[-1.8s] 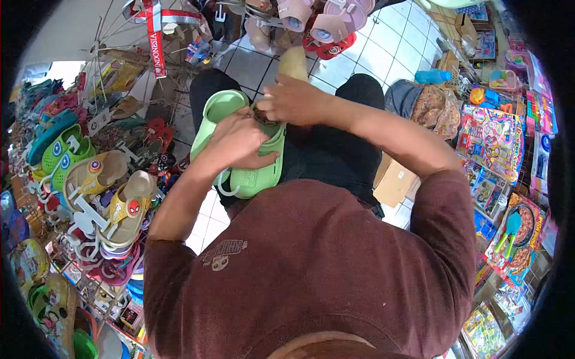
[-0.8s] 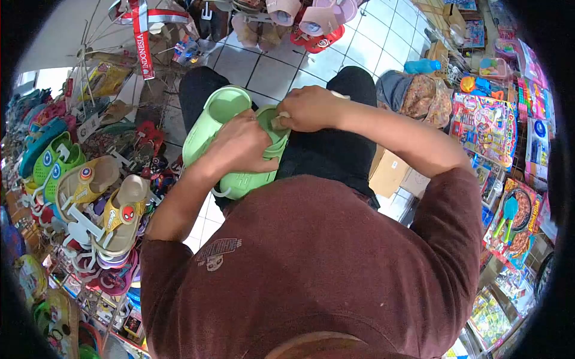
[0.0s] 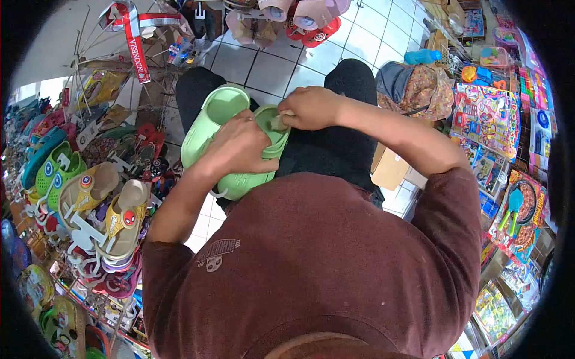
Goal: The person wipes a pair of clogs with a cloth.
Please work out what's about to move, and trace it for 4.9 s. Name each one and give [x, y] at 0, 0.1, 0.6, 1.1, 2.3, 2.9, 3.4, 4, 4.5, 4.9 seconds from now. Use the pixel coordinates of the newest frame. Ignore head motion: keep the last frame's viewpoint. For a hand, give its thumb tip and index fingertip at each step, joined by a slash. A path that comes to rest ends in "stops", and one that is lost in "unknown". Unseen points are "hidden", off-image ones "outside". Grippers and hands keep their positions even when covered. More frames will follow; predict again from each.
pale yellow cloth: [283, 119] [305, 127] [306, 103] [296, 118] [309, 91] [278, 125] [284, 113] [282, 109] [293, 116] [277, 101]
left hand: [271, 160]/[254, 148] [273, 160]/[256, 149] [270, 151]/[257, 141] [242, 173]/[208, 104] [252, 134]/[245, 97] [258, 131]/[249, 100] [252, 126]/[247, 98] [255, 126]/[250, 99] [245, 117]/[242, 94] [251, 118]/[246, 95]
right hand: [286, 122]/[282, 114] [288, 126]/[289, 125] [293, 73]/[281, 83] [275, 110]/[268, 104] [292, 90]/[283, 77] [284, 131]/[283, 122] [269, 108]/[265, 104] [281, 124]/[284, 113] [275, 102]/[271, 105] [268, 100]/[270, 98]

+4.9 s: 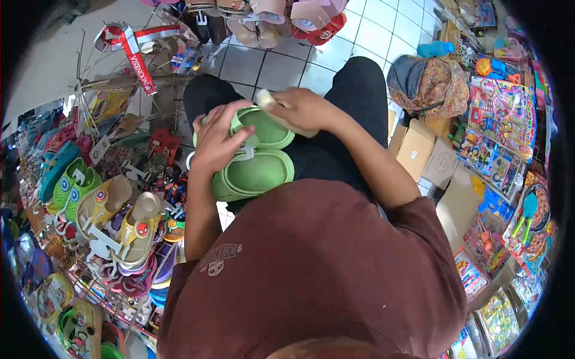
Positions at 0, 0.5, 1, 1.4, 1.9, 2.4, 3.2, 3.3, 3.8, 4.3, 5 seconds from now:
pair of light green clogs on a white hanger: [243, 153] [241, 154] [243, 156] [222, 156] [228, 164] [227, 165] [224, 167] [224, 168] [228, 169] [226, 137] [225, 141]
pale yellow cloth: [279, 109] [276, 90] [280, 120] [261, 91] [259, 149] [231, 115] [267, 150] [264, 132] [229, 115] [284, 117] [266, 115]
left hand: [252, 130]/[247, 106] [243, 130]/[228, 111] [238, 133]/[227, 113] [194, 139]/[201, 121] [206, 149]/[211, 124] [204, 150]/[210, 123] [198, 156]/[203, 125] [198, 156]/[202, 125] [202, 156]/[206, 127] [192, 112]/[188, 107] [233, 164]/[199, 122]
right hand: [269, 110]/[273, 106] [267, 79]/[264, 80] [282, 138]/[278, 109] [269, 100]/[251, 78] [271, 166]/[247, 154] [230, 119]/[223, 117] [269, 161]/[255, 149] [266, 142]/[256, 135] [221, 112]/[215, 119] [273, 98]/[260, 100] [257, 142]/[260, 111]

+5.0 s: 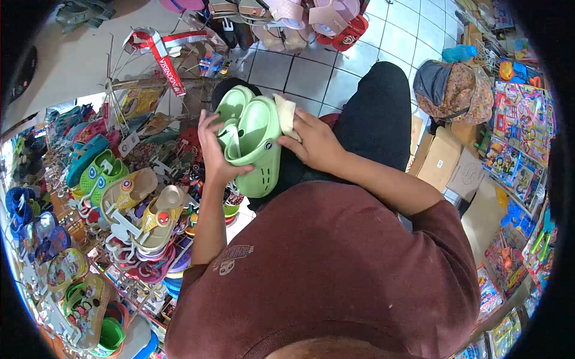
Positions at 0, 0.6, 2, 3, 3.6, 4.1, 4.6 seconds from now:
pair of light green clogs on a white hanger: [247, 141] [255, 130] [250, 128] [252, 125] [253, 124] [256, 123] [258, 124]
pale yellow cloth: [287, 117] [302, 97] [283, 126] [307, 130] [323, 138] [303, 138] [300, 121]
left hand: [255, 163]/[223, 122] [260, 128]/[252, 107] [272, 149]/[247, 107] [263, 146]/[249, 104] stops
right hand: [278, 142]/[281, 113] [294, 105]/[295, 83] [302, 141]/[276, 131] [310, 126]/[290, 121] [326, 141]/[307, 128] [318, 151]/[297, 141] [310, 143]/[296, 122]

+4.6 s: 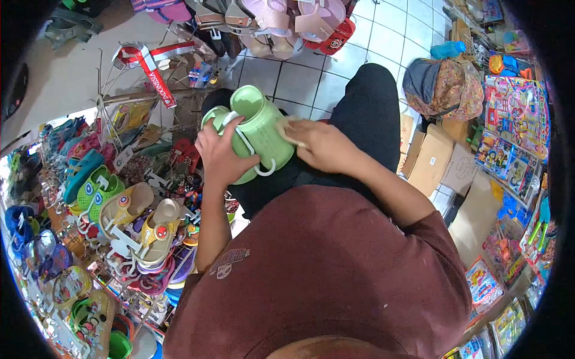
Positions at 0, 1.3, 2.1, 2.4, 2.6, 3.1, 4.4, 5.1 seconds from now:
pair of light green clogs on a white hanger: [249, 135] [236, 139] [228, 137] [226, 138] [228, 135] [228, 134] [227, 134] [215, 139]
pale yellow cloth: [289, 131] [344, 73] [255, 123] [267, 118] [249, 160] [255, 157] [259, 150] [223, 136]
left hand: [253, 158]/[241, 117] [231, 143]/[208, 130] [230, 143]/[212, 130] [229, 141]/[211, 132] [226, 137]/[211, 130] [224, 138]/[209, 132] [222, 140]/[207, 134] [198, 160]/[199, 143]
right hand: [300, 152]/[286, 132] [357, 56]/[336, 46] [275, 140]/[251, 127] [288, 131]/[269, 119] [267, 166]/[247, 158] [275, 160]/[253, 162] [279, 151]/[259, 151] [237, 170]/[218, 144]

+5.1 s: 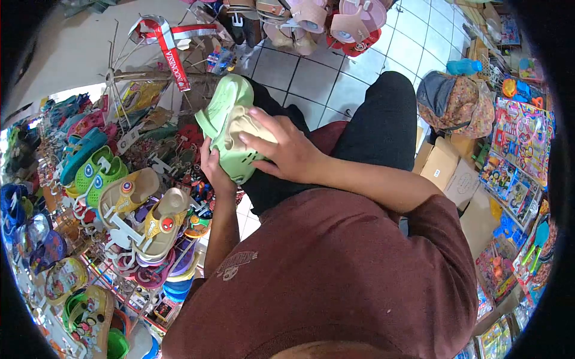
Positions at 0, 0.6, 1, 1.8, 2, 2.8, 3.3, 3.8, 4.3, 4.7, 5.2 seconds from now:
pair of light green clogs on a white hanger: [232, 129] [262, 119] [282, 121] [289, 113] [289, 110] [286, 114] [290, 114] [290, 119] stops
pale yellow cloth: [246, 127] [290, 93] [285, 72] [283, 113] [279, 129] [282, 71] [294, 64] [294, 62] [263, 75] [252, 91] [266, 76]
left hand: [213, 149]/[214, 132] [266, 172]/[234, 115] [238, 151]/[277, 120] [235, 145]/[267, 120] [232, 142]/[269, 119] [240, 146]/[276, 119] [243, 146]/[277, 119] [250, 159]/[282, 119] [250, 152]/[284, 120] [252, 148]/[281, 121] [264, 154]/[283, 119]
right hand: [257, 164]/[241, 135] [286, 116]/[284, 78] [305, 96]/[282, 68] [302, 129]/[280, 120] [293, 144]/[270, 133] [305, 89]/[279, 72] [318, 80]/[298, 57] [311, 94]/[289, 56] [295, 88]/[255, 82] [285, 104]/[257, 92] [292, 95]/[269, 83]

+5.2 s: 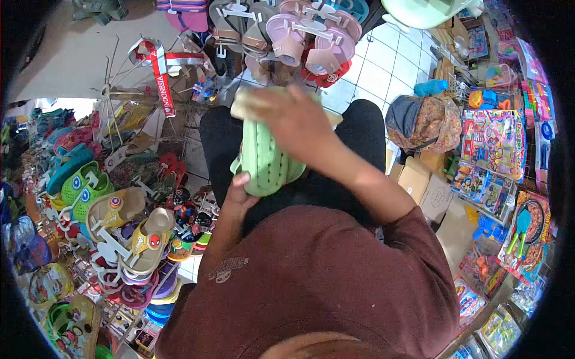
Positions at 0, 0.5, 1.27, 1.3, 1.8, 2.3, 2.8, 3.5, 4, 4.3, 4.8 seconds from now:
pair of light green clogs on a white hanger: [273, 144] [229, 147] [238, 172] [238, 171] [251, 174] [254, 172] [263, 175] [265, 171] [274, 169] stops
pale yellow cloth: [252, 104] [308, 88] [279, 144] [279, 143] [283, 138] [281, 127] [273, 143] [259, 121] [251, 121] [246, 120] [234, 157]
left hand: [247, 175]/[262, 145] [243, 198]/[222, 144] [226, 178]/[215, 128] [227, 177]/[218, 127] [251, 182]/[228, 154] [257, 181]/[227, 152] [266, 186]/[249, 159] [267, 182]/[248, 156] [258, 171]/[257, 160] [260, 174]/[261, 162] [260, 178]/[259, 164]
right hand: [273, 120]/[254, 110] [318, 107]/[305, 75] [281, 155]/[269, 138] [281, 154]/[269, 138] [282, 147]/[273, 134] [286, 139]/[277, 124] [276, 149]/[273, 142] [266, 127]/[255, 115] unknown

